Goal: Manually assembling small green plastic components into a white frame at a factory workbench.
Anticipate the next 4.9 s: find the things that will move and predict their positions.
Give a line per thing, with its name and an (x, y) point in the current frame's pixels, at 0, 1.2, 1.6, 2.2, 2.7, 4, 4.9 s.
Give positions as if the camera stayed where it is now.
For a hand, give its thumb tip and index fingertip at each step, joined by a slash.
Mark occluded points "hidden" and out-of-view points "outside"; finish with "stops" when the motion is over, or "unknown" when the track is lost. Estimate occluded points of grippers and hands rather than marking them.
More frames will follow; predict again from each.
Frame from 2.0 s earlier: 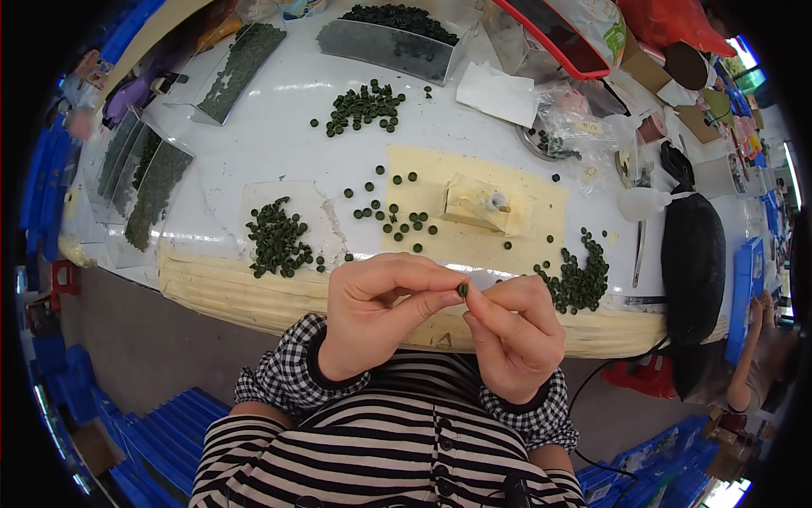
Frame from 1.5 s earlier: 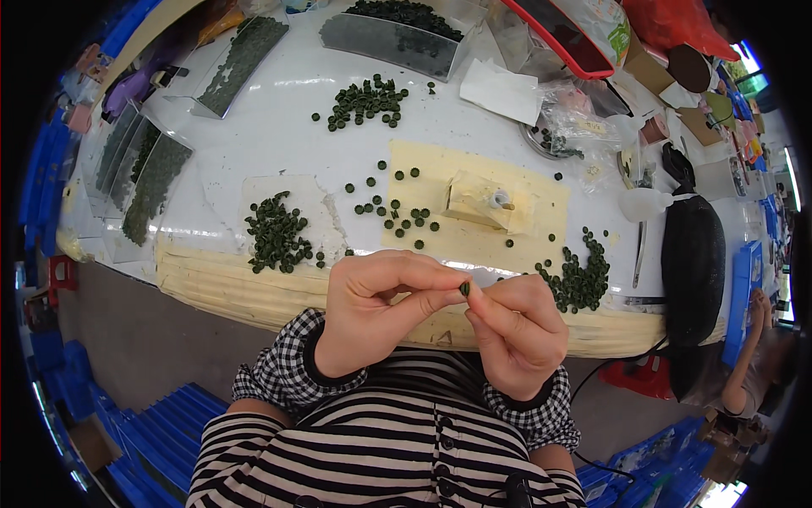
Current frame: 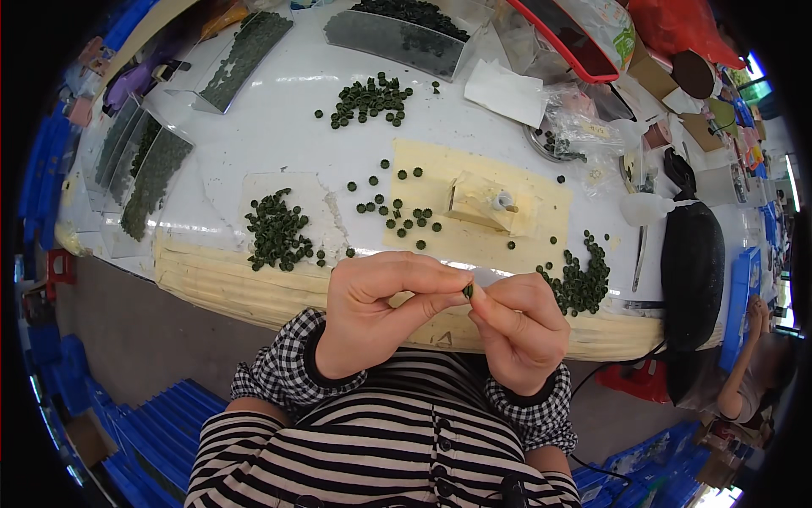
small green plastic ring piece: (467, 291) (441, 262) (446, 264) (449, 267) (443, 271) (451, 277) hidden
small green plastic cap piece: (469, 291) (443, 262) (448, 264) (452, 267) (446, 271) (454, 277) hidden
thin wooden toothpick: (510, 207) (506, 263) (485, 259) (520, 222) hidden hidden hidden
left hand: (448, 299)/(462, 281) (418, 263)/(445, 252) (427, 263)/(448, 251) (435, 278)/(449, 256) (430, 282)/(436, 260) (438, 285)/(449, 265) (417, 294)/(422, 280)

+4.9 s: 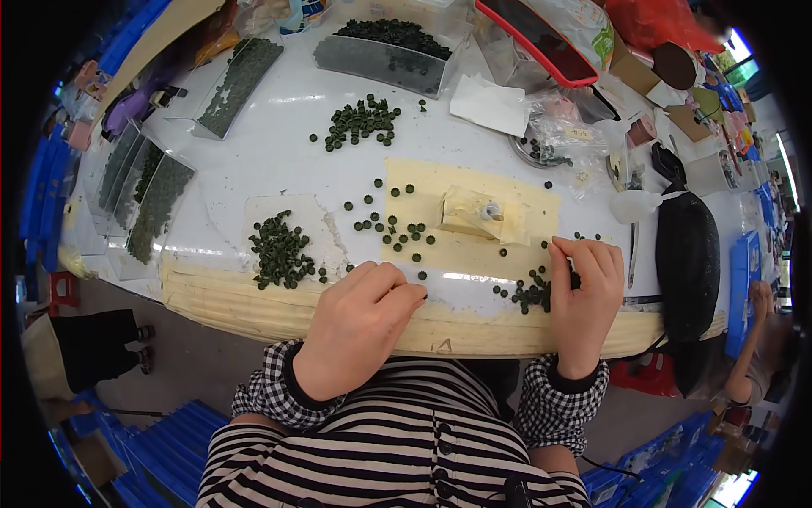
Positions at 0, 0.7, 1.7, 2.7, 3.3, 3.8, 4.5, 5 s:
left hand: (415, 304)/(420, 291) (422, 303)/(419, 286) (419, 297)/(425, 280) (408, 291)/(413, 276) (409, 292)/(414, 277) (405, 289)/(411, 274) (436, 314)/(449, 299) (558, 350)/(575, 335)
right hand: (558, 251)/(563, 246) (550, 255)/(557, 252) (489, 329)/(497, 316) outside unknown

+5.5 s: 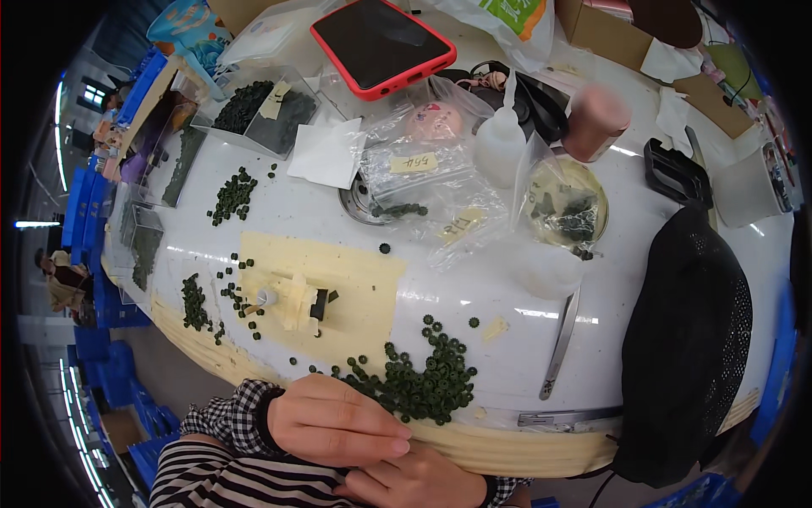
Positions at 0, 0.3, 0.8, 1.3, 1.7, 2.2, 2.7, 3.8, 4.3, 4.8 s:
small green plastic ring piece: hidden hidden hidden (353, 415) (287, 423) (249, 426) (245, 430) (248, 428) (258, 424) (254, 404)
small green plastic cap piece: hidden hidden hidden (354, 415) (288, 423) (249, 426) (246, 430) (249, 428) (258, 425) (255, 405)
left hand: (386, 444)/(396, 441) (383, 446)/(394, 442) (376, 446)/(401, 439) (353, 419)/(356, 404) (282, 415)/(299, 409) (247, 412)/(263, 423) (244, 420)/(262, 430) (245, 416)/(268, 431) (259, 421)/(266, 414) (265, 406)/(254, 396)
right hand: (352, 491)/(369, 482) (358, 490)/(368, 482) (356, 489)/(367, 482) (348, 489)/(379, 483) (342, 488)/(371, 483) (316, 483)/(336, 476) (312, 482)/(323, 466) (316, 478)/(325, 461) (315, 478)/(325, 457) (312, 473)/(322, 453)

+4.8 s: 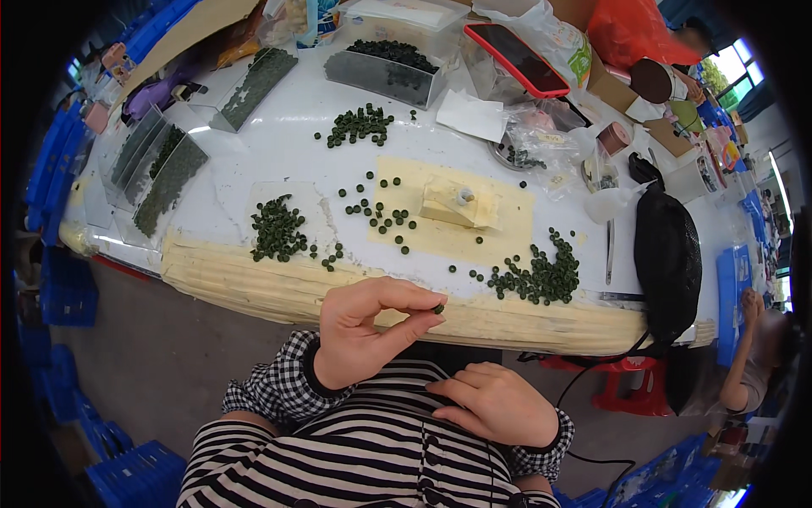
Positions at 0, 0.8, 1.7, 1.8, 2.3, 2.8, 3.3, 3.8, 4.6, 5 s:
small green plastic ring piece: (438, 309) (406, 257) (406, 257) (406, 257) (406, 257) (406, 257) (406, 257) (406, 257) hidden hidden
small green plastic cap piece: (439, 309) (406, 257) (406, 257) (406, 257) (406, 257) (406, 257) (406, 257) (406, 257) hidden hidden
small green plastic ring piece: hidden hidden hidden hidden hidden (342, 270) hidden hidden hidden (440, 275)
left hand: (428, 320)/(434, 300) (387, 266)/(384, 248) (398, 340)/(423, 322) (404, 350)/(428, 337) (408, 340)/(422, 321) (336, 280)/(334, 242) (351, 270)/(351, 252) (338, 254)/(336, 246) (385, 270)/(395, 250) (430, 283)/(446, 259)
right hand: (437, 415)/(438, 391) (459, 280)/(463, 272) (411, 353)/(427, 338) (412, 359)/(433, 343) (420, 348)/(431, 325) (387, 300)/(384, 277) (425, 308)/(420, 294) (451, 306)/(454, 294) (463, 296)/(465, 283) (468, 291)/(464, 278)

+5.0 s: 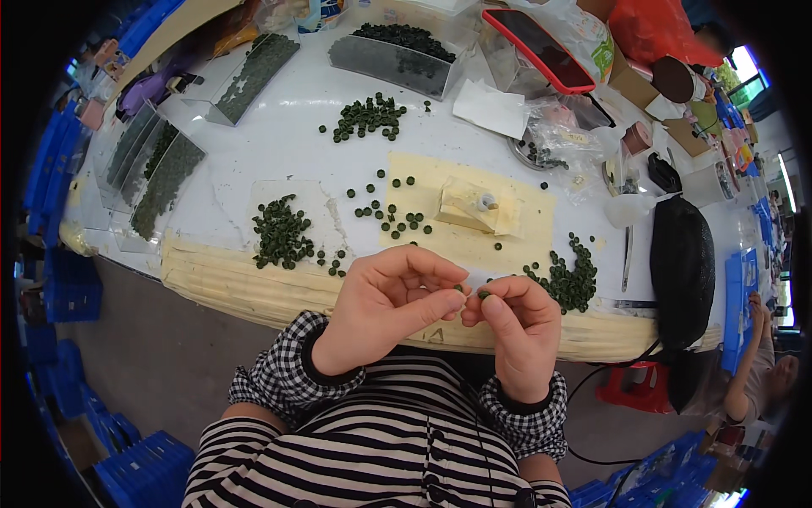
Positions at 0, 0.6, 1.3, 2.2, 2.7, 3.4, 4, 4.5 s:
small green plastic ring piece: (458, 288) (461, 289) (465, 292) (468, 298) (466, 292) (469, 292) (467, 298) (469, 301)
left hand: (447, 297)/(464, 271) (448, 300)/(462, 274) (451, 305)/(464, 282) (452, 304)/(465, 287) (450, 302)/(461, 284) (450, 304)/(463, 284) stops
right hand: (486, 305)/(483, 289) (470, 296)/(481, 286) (471, 298)/(480, 285) (470, 315)/(474, 292) (473, 311)/(473, 288) (475, 313)/(472, 290) (470, 318)/(467, 299) (468, 319)/(468, 297)

